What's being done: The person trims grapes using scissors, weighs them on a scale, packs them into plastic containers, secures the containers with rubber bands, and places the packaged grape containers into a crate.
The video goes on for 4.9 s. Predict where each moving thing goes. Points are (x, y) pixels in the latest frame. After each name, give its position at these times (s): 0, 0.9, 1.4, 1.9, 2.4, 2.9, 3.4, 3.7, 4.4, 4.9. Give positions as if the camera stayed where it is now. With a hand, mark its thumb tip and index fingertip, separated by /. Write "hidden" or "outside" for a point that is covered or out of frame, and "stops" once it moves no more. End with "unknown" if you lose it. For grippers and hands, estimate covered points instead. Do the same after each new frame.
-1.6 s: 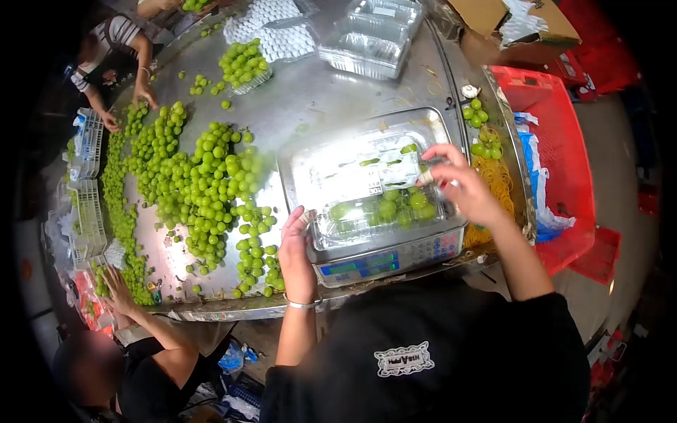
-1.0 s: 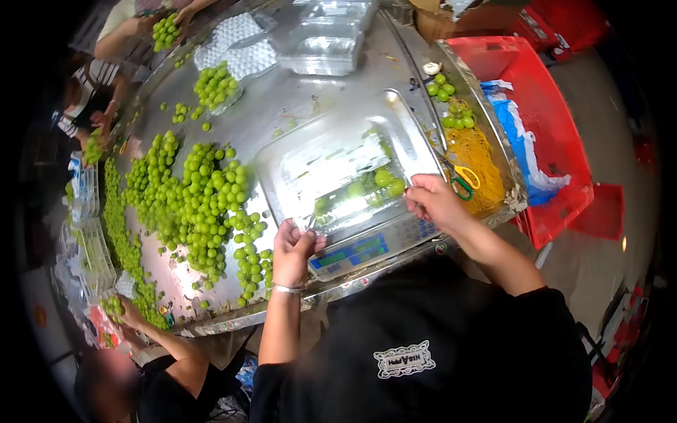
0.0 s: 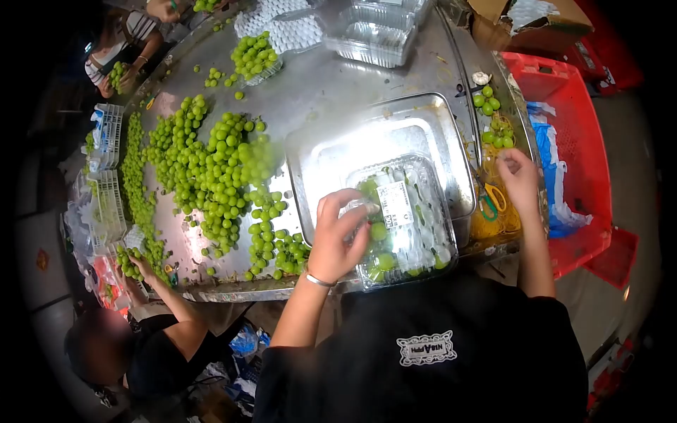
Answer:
clear clamshell box of grapes: (404, 222) (405, 219) (404, 205) (404, 205) (446, 168) (557, 131) (538, 119) (538, 119) stops
clear clamshell box of grapes: (263, 53) (263, 53) (263, 53) (263, 53) (263, 53) (263, 53) (263, 53) (263, 53) (254, 69) (361, 178)
yellow rubber band: (501, 171) (485, 175) (418, 207) (399, 196) (435, 171) hidden hidden hidden hidden hidden
left hand: (363, 224)/(370, 208) (367, 229)/(375, 215) (408, 225)/(404, 209) (339, 213)/(328, 202) (422, 241)/(392, 188) (447, 90)/(439, 85) (547, 11)/(598, 54) (419, 47)/(435, 75) (246, 96)/(247, 95) (404, 250)/(410, 240)
right hand: (500, 161)/(501, 158) (494, 168)/(499, 166) (427, 195)/(435, 192) (466, 188)/(467, 187) (474, 208)/(467, 174) (555, 139)/(543, 132) (542, 131)/(542, 132) (503, 48)/(493, 39) (380, 151)/(359, 150) (405, 128)/(400, 116)

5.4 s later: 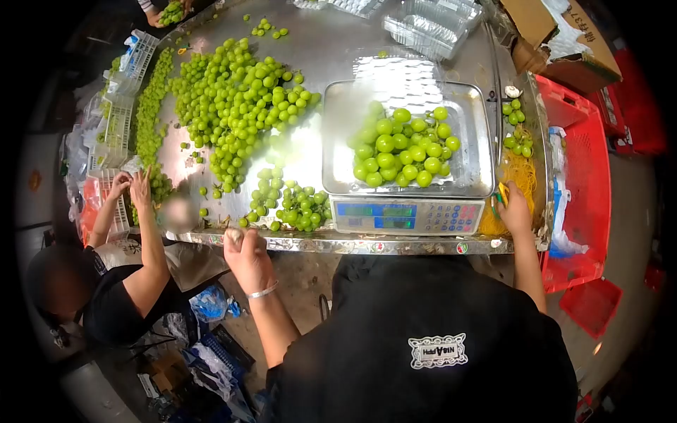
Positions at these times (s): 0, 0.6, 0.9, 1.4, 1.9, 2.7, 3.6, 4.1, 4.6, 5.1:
yellow and green scissors: (501, 192) (513, 220) (495, 201) (463, 159) (467, 168) (510, 203) (452, 198) (456, 189) (503, 211) (507, 205)
small cluster of green grapes: hidden hidden hidden hidden hidden (282, 121) (388, 121) (412, 125) (422, 182) hidden
left hand: (252, 229)/(245, 236) (343, 169)/(338, 143) (384, 127)/(386, 105) (425, 115)/(429, 108) (423, 110)/(424, 100) (266, 132)/(271, 123) (366, 128)/(363, 118) (378, 120)/(393, 109) (399, 181)/(394, 163) (321, 144)/(328, 137)
right hand: (505, 202)/(509, 183) (510, 211)/(509, 204) (517, 172)/(473, 175) (481, 130)/(448, 141) (483, 144)/(461, 150) (525, 182)/(495, 184) (467, 158)/(435, 198) (475, 148)/(442, 175) (510, 173)/(485, 176) (446, 55)/(445, 64)

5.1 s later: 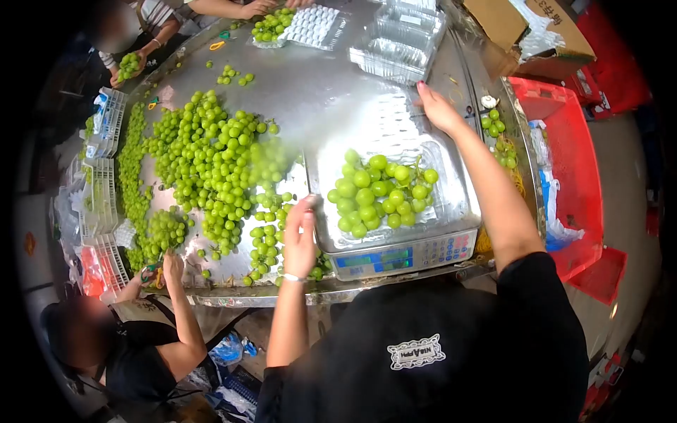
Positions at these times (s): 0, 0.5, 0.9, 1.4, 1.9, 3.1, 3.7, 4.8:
clear clamshell box of grapes: (381, 182) (385, 196) (381, 199) (384, 205) (444, 221) (544, 179) hidden hidden
clear clamshell box of grapes: (286, 26) (286, 26) (286, 26) (286, 26) (286, 26) (274, 86) (362, 157) (389, 181)
left hand: (311, 213)/(316, 202) (338, 239)/(329, 224) (340, 245)/(341, 229) (339, 174)/(353, 162) (456, 215)/(453, 191) (267, 113)/(271, 114) (387, 229)/(396, 226) (283, 253)/(293, 243)
right hand: (419, 85)/(419, 90) (453, 216)/(447, 207) (441, 228)/(439, 236) (496, 185)/(499, 181) (492, 210)/(496, 203) (545, 185)/(538, 183) (554, 177)/(546, 175) (461, 119)/(457, 105)

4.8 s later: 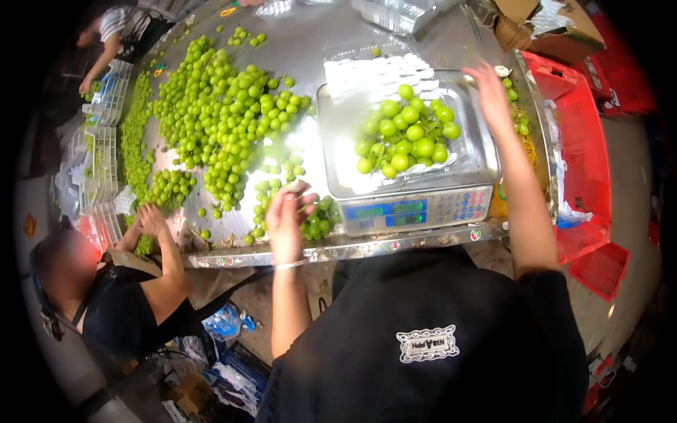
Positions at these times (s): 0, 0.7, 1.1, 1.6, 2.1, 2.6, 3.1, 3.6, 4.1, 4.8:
clear clamshell box of grapes: (404, 129) (400, 156) (407, 155) (374, 175) (430, 184) (430, 184) (499, 119) (580, 169) (555, 165) (557, 163)
yellow rubber band: hidden hidden hidden hidden (524, 146) (430, 157) (502, 118) hidden hidden hidden
left hand: (290, 192)/(302, 184) (356, 188)/(351, 173) (360, 182)/(359, 171) (317, 128)/(324, 123) (396, 111)/(388, 92) (365, 145)/(359, 158) (505, 189)/(509, 151) (535, 138)/(546, 123) (456, 88)/(457, 78) (433, 79)/(439, 69)
right hand: (478, 70)/(473, 61) (465, 162)/(463, 159) (466, 166)/(462, 170) (509, 164)/(506, 162) (527, 143)/(529, 143) (489, 178)/(496, 183) (531, 150)/(525, 121) (588, 175)/(582, 169) (565, 172)/(565, 177) (550, 161)/(562, 169)

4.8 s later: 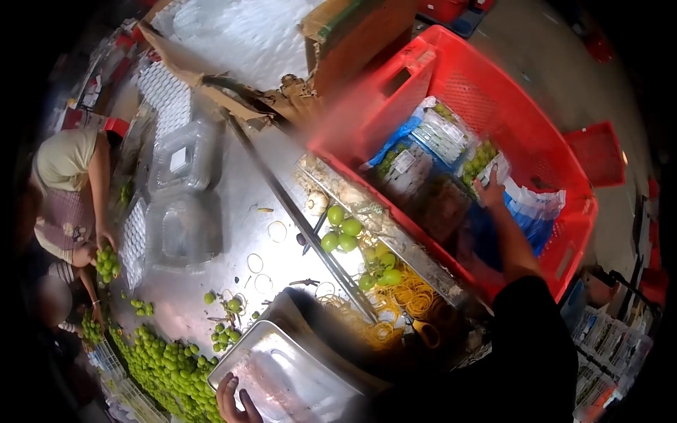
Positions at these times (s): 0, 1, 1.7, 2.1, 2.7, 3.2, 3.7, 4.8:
clear clamshell box of grapes: (486, 169) hidden hidden hidden hidden hidden (485, 203) (485, 203)
clear clamshell box of grapes: (133, 243) (133, 243) (133, 243) (133, 243) (166, 285) (226, 400) outside outside
stack of empty clear clamshell boxes: (183, 199) (186, 211) (178, 213) (186, 224) (161, 245) stops
left hand: (241, 390)/(235, 379) (186, 277)/(184, 275) (183, 280)/(184, 270) (186, 275)/(188, 267) (169, 325)/(170, 323) outside outside outside
right hand: (475, 180)/(496, 167) (249, 44)/(262, 38) (246, 48)/outside (250, 41)/(291, 1) (347, 262)/(338, 231) (227, 404)/(225, 384) (401, 354)/(390, 344) (330, 416)/(316, 399)

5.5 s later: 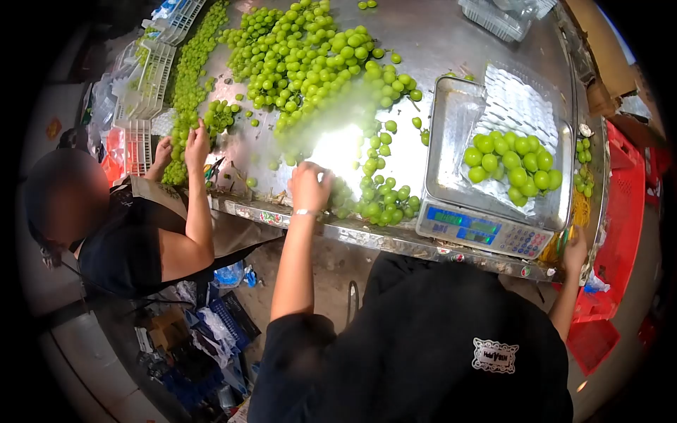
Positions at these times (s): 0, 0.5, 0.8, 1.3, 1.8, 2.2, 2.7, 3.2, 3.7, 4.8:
clear clamshell box of grapes: (514, 155) (514, 155) (514, 155) (517, 153) (502, 164) (505, 168) (473, 184) (488, 193) (504, 204) (615, 209)
yellow rubber band: hidden hidden hidden hidden hidden hidden hidden (602, 216) (514, 192) hidden
left hand: (332, 177)/(326, 174) (362, 149)/(354, 130) (470, 165)/(471, 138) (453, 157)/(454, 149) (458, 177)/(455, 161) (460, 181)/(461, 171) (442, 141)/(447, 137) (536, 148)/(533, 130) (475, 188)/(464, 194) (600, 270)/(611, 254)
right hand: (573, 242)/(578, 226) (575, 239)/(579, 228) (586, 229)/(590, 216) (592, 88)/(568, 82) (558, 216)/(550, 208) (544, 223)/(541, 227) (574, 227)/(571, 221) (606, 218)/(606, 216) (564, 235)/(562, 242) (614, 247)/(610, 234)

